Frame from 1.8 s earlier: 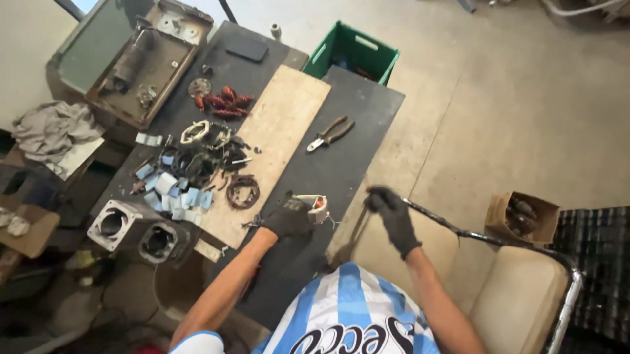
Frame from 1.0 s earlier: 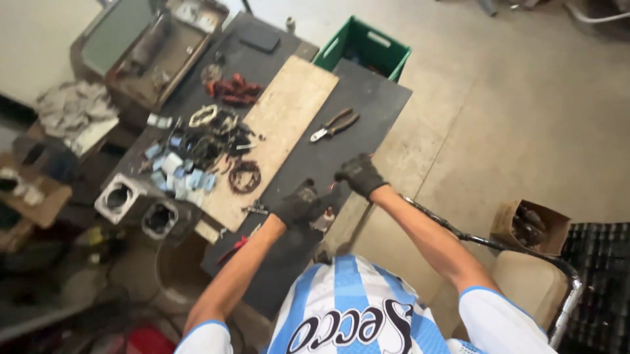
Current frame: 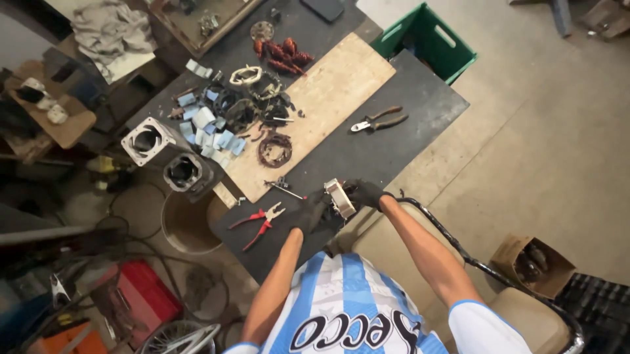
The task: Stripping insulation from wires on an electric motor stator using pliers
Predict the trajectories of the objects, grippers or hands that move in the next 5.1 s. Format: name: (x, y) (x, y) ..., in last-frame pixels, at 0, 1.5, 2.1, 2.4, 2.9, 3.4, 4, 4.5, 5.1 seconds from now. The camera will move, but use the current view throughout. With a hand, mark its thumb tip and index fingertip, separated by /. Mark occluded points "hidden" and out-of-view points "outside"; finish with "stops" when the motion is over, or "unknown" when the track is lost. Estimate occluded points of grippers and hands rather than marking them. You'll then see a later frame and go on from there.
motor stator with copper windings: (340, 199) (348, 181) (349, 178) (346, 179) (349, 188) (338, 187) (346, 181) stops
twisted copper wire strand: hidden (283, 255) (294, 248) (299, 245) (307, 240) hidden hidden hidden (270, 255)
left hand: (331, 189)/(329, 190) (274, 271)/(279, 262) (333, 217)/(320, 212) (344, 216)/(335, 214) (349, 201)/(350, 209) (335, 231)/(333, 227) (356, 179)/(354, 186) (352, 182)/(355, 188) (240, 239)/(238, 241)
right hand: (340, 197)/(339, 188) (363, 183)/(364, 183) (361, 196)/(370, 197) (350, 174)/(362, 162) (355, 192)/(364, 171) (337, 188)/(350, 173) (365, 167)/(360, 165) (363, 185)/(371, 179) (365, 177)/(372, 169)

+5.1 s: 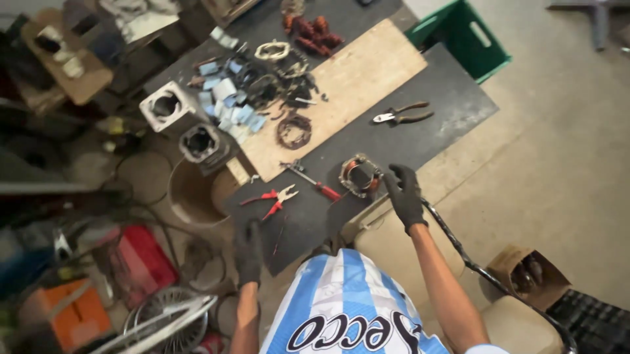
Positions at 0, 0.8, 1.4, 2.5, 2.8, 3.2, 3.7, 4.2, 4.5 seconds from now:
twisted copper wire strand: (279, 238) (281, 248) outside outside (346, 328) (364, 320) (383, 330) outside (337, 338)
left hand: (252, 218)/(249, 220) (283, 275)/(282, 268) outside outside (347, 337)/(347, 332) (363, 335)/(368, 328) (403, 340)/(404, 329) outside (322, 351)/(324, 352)
right hand: (385, 173)/(392, 165) (345, 284)/(343, 273) outside outside (354, 346)/(358, 339) (366, 324)/(356, 317) (396, 340)/(408, 335) outside/(384, 352) outside/(349, 344)

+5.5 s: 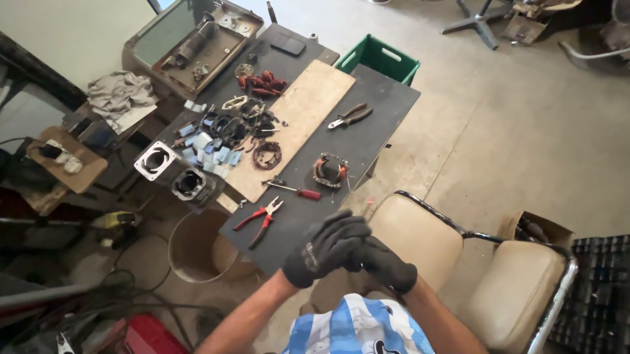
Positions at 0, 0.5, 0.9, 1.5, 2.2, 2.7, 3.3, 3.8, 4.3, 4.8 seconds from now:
twisted copper wire strand: (368, 206) (340, 260) (328, 257) (306, 282) (367, 238) (370, 226) (314, 241) (335, 246) (354, 251) (377, 253)
left hand: (361, 262)/(365, 238) (320, 235)/(330, 244) (320, 247)/(324, 255) (305, 287)/(328, 279) (378, 244)/(369, 261) (375, 236)/(378, 238) (329, 248)/(330, 247) (329, 266)/(325, 259) (349, 257)/(351, 250) (355, 258)/(357, 255)
right hand: (351, 247)/(349, 261) (361, 232)/(359, 218) (343, 271)/(326, 275) (320, 292)/(304, 286) (383, 260)/(388, 249) (386, 251)/(380, 259) (338, 261)/(333, 246) (331, 261)/(327, 247) (372, 263)/(374, 255) (371, 265)/(373, 234)

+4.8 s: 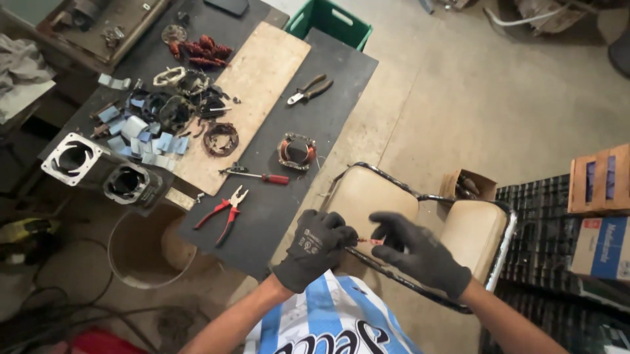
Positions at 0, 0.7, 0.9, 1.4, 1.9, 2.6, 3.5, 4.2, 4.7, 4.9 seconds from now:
twisted copper wire strand: (369, 241) (341, 205) (363, 202) (339, 193) (311, 204) (316, 192) (303, 184) (303, 183) (309, 191) (307, 190)
left hand: (347, 248)/(349, 245) (336, 227)/(341, 226) (340, 230)/(350, 214) (343, 229)/(348, 230) (330, 222)/(337, 222) (331, 213)/(337, 214) (328, 200)/(330, 202) (332, 199)/(329, 208) (324, 203)/(325, 190) (322, 207)/(326, 198)
right hand: (371, 257)/(367, 224) (364, 236)/(357, 234) (350, 240)/(344, 256) (348, 238)/(361, 256) (347, 235)/(347, 238) (346, 226)/(355, 244) (335, 215)/(340, 206) (339, 216)/(340, 211) (337, 215)/(340, 206) (333, 216)/(333, 218)

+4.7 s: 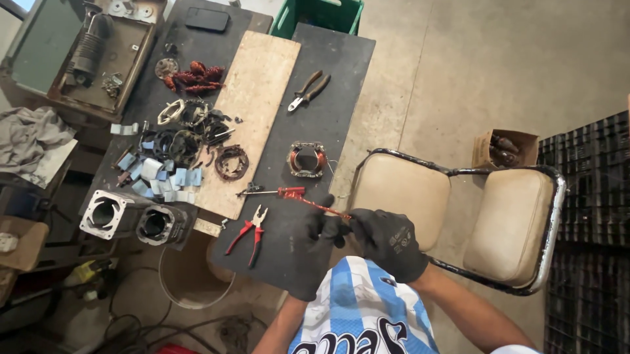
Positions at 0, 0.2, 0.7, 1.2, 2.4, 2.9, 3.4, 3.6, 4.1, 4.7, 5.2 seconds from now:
twisted copper wire strand: (319, 206) (316, 204) (320, 204) (332, 199) (329, 171) (327, 172) (319, 164) (321, 169) (328, 171) (336, 170) (337, 165)
left hand: (337, 216)/(335, 201) (336, 219)/(338, 208) (337, 211)/(341, 205) (349, 204)/(355, 202) (345, 178)/(351, 178) (335, 182)/(340, 182) (331, 175)/(338, 177) (331, 176)/(340, 175) (343, 180)/(345, 177) (349, 177)/(354, 174) (349, 174)/(354, 172)
right hand: (353, 226)/(354, 215) (349, 227)/(350, 229) (355, 228)/(355, 219) (365, 216)/(369, 213) (362, 186)/(384, 195) (347, 191)/(359, 204) (352, 188)/(361, 199) (350, 188)/(352, 185) (358, 191)/(369, 205) (368, 191)/(374, 211) (369, 190)/(382, 202)

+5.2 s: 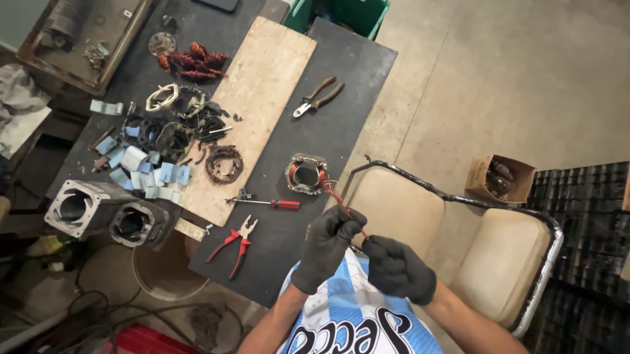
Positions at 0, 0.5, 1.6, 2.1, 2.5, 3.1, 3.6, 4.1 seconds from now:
twisted copper wire strand: (343, 206) (341, 208) (337, 204) (336, 208) (330, 199) (331, 213) (322, 268) (347, 299)
left hand: (354, 221)/(360, 220) (353, 220)/(358, 219) (347, 211)/(350, 214) (346, 208)/(349, 208) (345, 204)/(345, 206) (345, 222)/(346, 219) (317, 268)/(299, 254) (333, 314)/(335, 301)
right hand: (372, 238)/(385, 254) (372, 239)/(378, 254) (367, 227)/(378, 244) (364, 231)/(362, 245) (356, 227)/(355, 212) (360, 231)/(359, 239) (354, 263)/(349, 258) (363, 286)/(358, 288)

